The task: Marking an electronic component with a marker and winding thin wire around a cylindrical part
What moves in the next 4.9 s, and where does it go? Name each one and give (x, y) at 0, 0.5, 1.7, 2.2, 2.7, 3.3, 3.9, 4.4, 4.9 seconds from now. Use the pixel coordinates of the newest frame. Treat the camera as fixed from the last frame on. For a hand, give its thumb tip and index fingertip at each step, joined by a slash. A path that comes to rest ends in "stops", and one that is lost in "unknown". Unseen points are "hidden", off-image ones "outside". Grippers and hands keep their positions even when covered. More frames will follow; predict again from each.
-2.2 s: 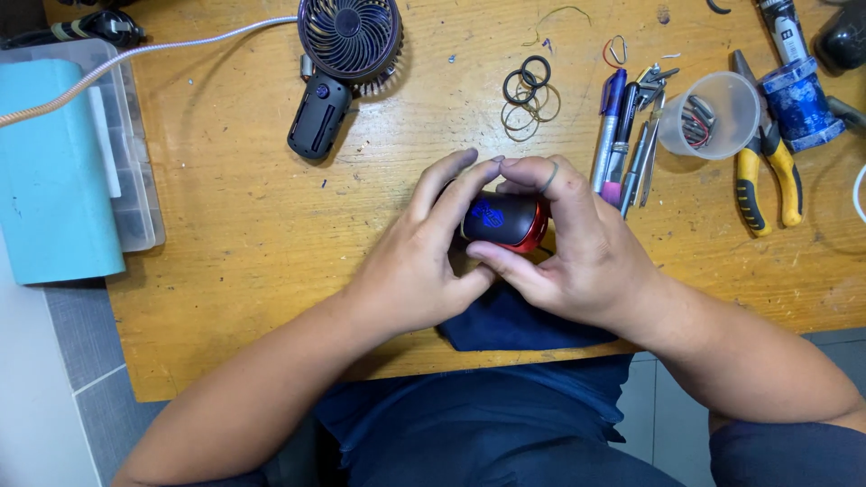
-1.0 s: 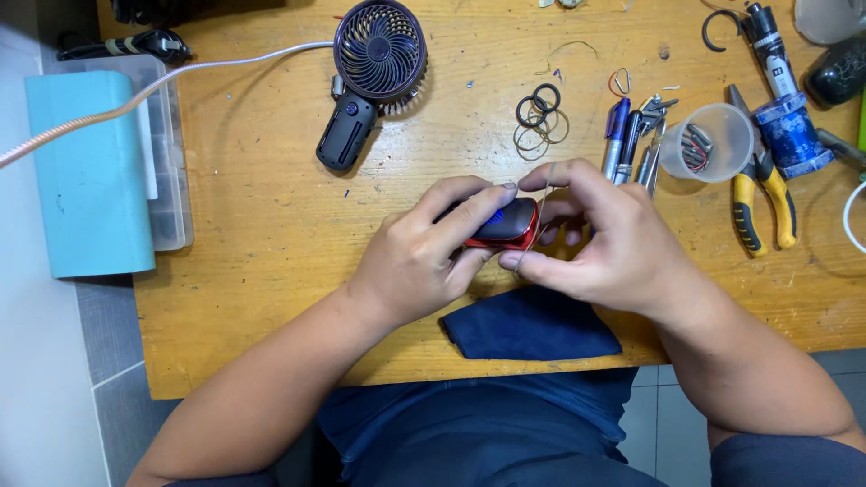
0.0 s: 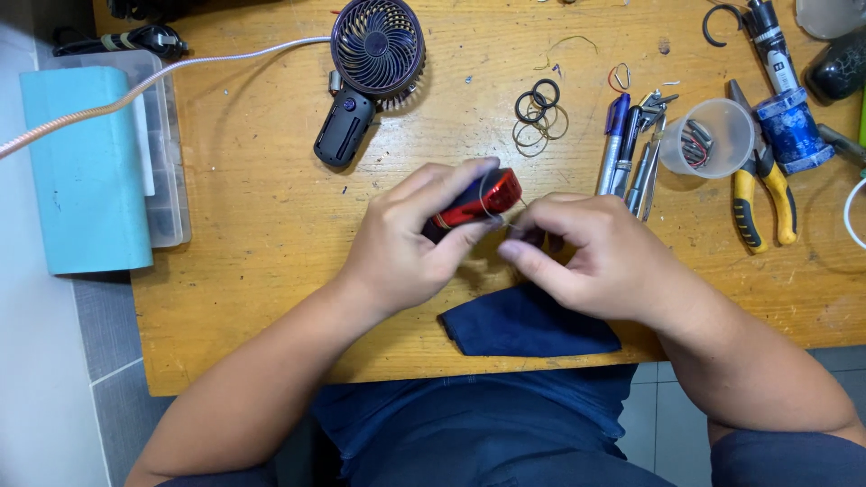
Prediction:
red and black electronic device: (472, 203) (470, 195) (486, 227) (486, 233) (484, 229) (482, 220) (478, 213) (468, 199) (465, 213)
thin tan rubber band: (492, 211) (508, 231) (495, 224) (495, 230) (487, 225) (492, 211) (491, 203) (492, 191) (495, 209)
left hand: (486, 223)/(491, 164) (493, 218)/(495, 164) (475, 215)/(513, 191) (478, 224)/(516, 191) (487, 241)/(514, 185) (502, 239)/(508, 167) (498, 228)/(503, 167) (485, 212)/(497, 190) (473, 211)/(496, 212)
right hand: (509, 243)/(517, 246) (509, 305)/(532, 302) (528, 237)/(531, 200) (526, 241)/(531, 202) (521, 232)/(526, 202) (518, 218)/(523, 193) (515, 204)/(516, 182) (520, 201)/(516, 204) (530, 229)/(534, 253)

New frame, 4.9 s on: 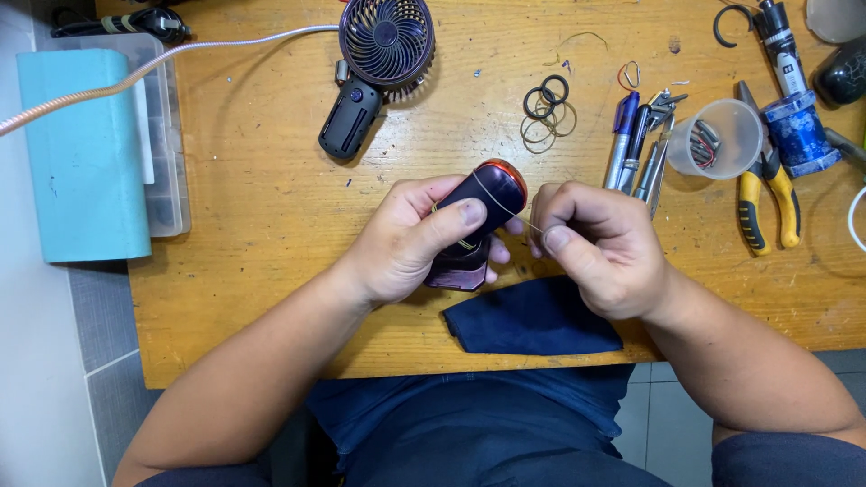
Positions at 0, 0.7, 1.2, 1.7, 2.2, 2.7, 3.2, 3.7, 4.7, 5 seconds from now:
red and black electronic device: (475, 211) (466, 201) (449, 190) (470, 244) (499, 319) (488, 241) (476, 220) (473, 256) (482, 228) (467, 217)
thin tan rubber band: (505, 207) (497, 190) (476, 174) (494, 235) (525, 313) (518, 231) (503, 215) (489, 251) (509, 220) (491, 205)
left hand: (483, 208)/(506, 210) (482, 194)/(492, 208) (456, 171)/(473, 193) (479, 248)/(496, 262) (503, 333)/(484, 341) (498, 257)/(502, 254) (495, 236)/(504, 237) (483, 267)/(499, 278) (499, 243)/(478, 265) (483, 215)/(492, 226)
right hand: (540, 229)/(542, 252) (535, 227)/(540, 263) (546, 252)/(563, 290) (524, 223)/(549, 262) (515, 266)/(543, 295) (532, 229)/(547, 266) (514, 243)/(518, 269) (532, 229)/(529, 241) (533, 262)/(533, 251) (547, 257)/(549, 247)

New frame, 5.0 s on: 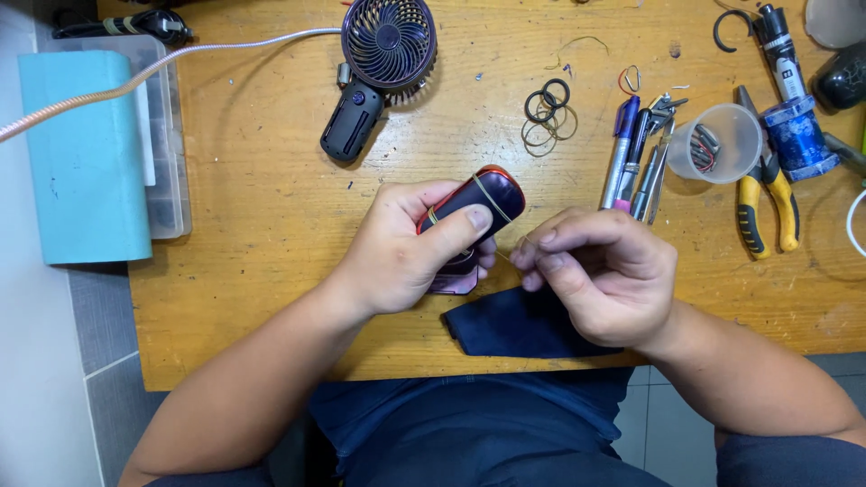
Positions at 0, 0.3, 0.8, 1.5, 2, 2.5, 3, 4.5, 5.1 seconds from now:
red and black electronic device: (470, 218) (480, 233) (463, 207) (452, 205) (485, 279) (486, 253) (485, 238) (471, 235) (469, 212)
thin tan rubber band: (494, 206) (507, 227) (493, 213) (471, 194) (505, 275) (512, 248) (504, 222) (492, 231) (501, 218)
left hand: (486, 216)/(494, 227) (494, 230)/(513, 231) (470, 202)/(488, 201) (455, 202)/(482, 196) (496, 299)/(505, 295) (497, 272)/(475, 262) (498, 256)/(481, 235) (491, 251)/(476, 195) (487, 215)/(485, 181)
right hand: (549, 258)/(551, 248) (545, 313)/(558, 300) (547, 305)/(541, 312) (559, 234)/(560, 266) (539, 240)/(556, 262) (547, 257)/(518, 237) (539, 291)/(508, 244) (533, 337)/(522, 314) (527, 351)/(525, 330)

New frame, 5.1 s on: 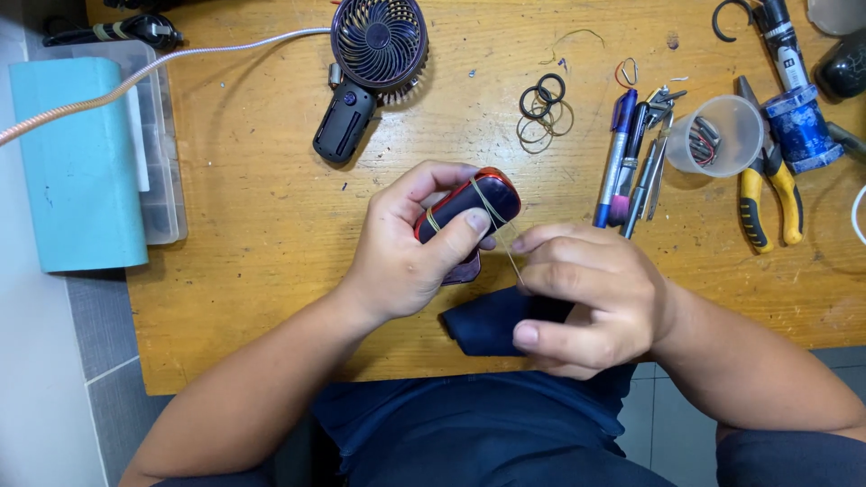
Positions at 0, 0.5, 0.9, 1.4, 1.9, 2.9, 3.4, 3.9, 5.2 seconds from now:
red and black electronic device: (465, 214) (459, 211) (465, 230) (456, 246) (490, 271) (499, 254) (510, 242) (503, 248) (495, 221)
thin tan rubber band: (497, 221) (485, 199) (496, 233) (476, 248) (513, 268) (530, 247) (534, 238) (528, 235) (511, 195)
left hand: (484, 217)/(481, 182) (474, 208)/(477, 176) (479, 230)/(488, 194) (451, 248)/(486, 203) (502, 305)/(523, 239) (512, 278)/(509, 234) (497, 253)/(505, 216) (509, 292)/(510, 199) (503, 245)/(484, 190)
right hand: (525, 354)/(522, 334) (511, 262)/(521, 248) (512, 371)/(527, 327) (545, 298)/(536, 302) (569, 218)/(563, 249) (625, 254)/(527, 203) (520, 263)/(523, 207) (536, 260)/(520, 226) (536, 247)/(509, 203)

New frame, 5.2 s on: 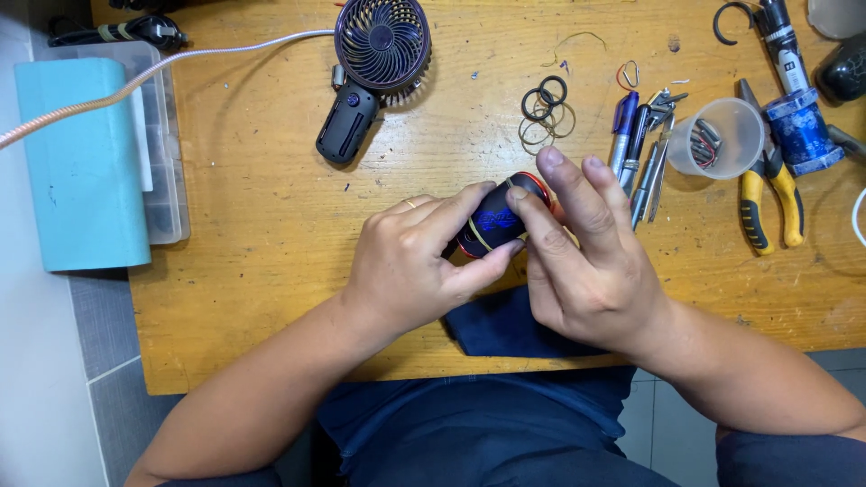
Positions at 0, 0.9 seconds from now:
red and black electronic device: (499, 218) (474, 182)
thin tan rubber band: (516, 192) (492, 161)
left hand: (507, 243)/(488, 187) (490, 211)/(487, 186)
right hand: (540, 244)/(513, 200) (584, 205)/(617, 151)

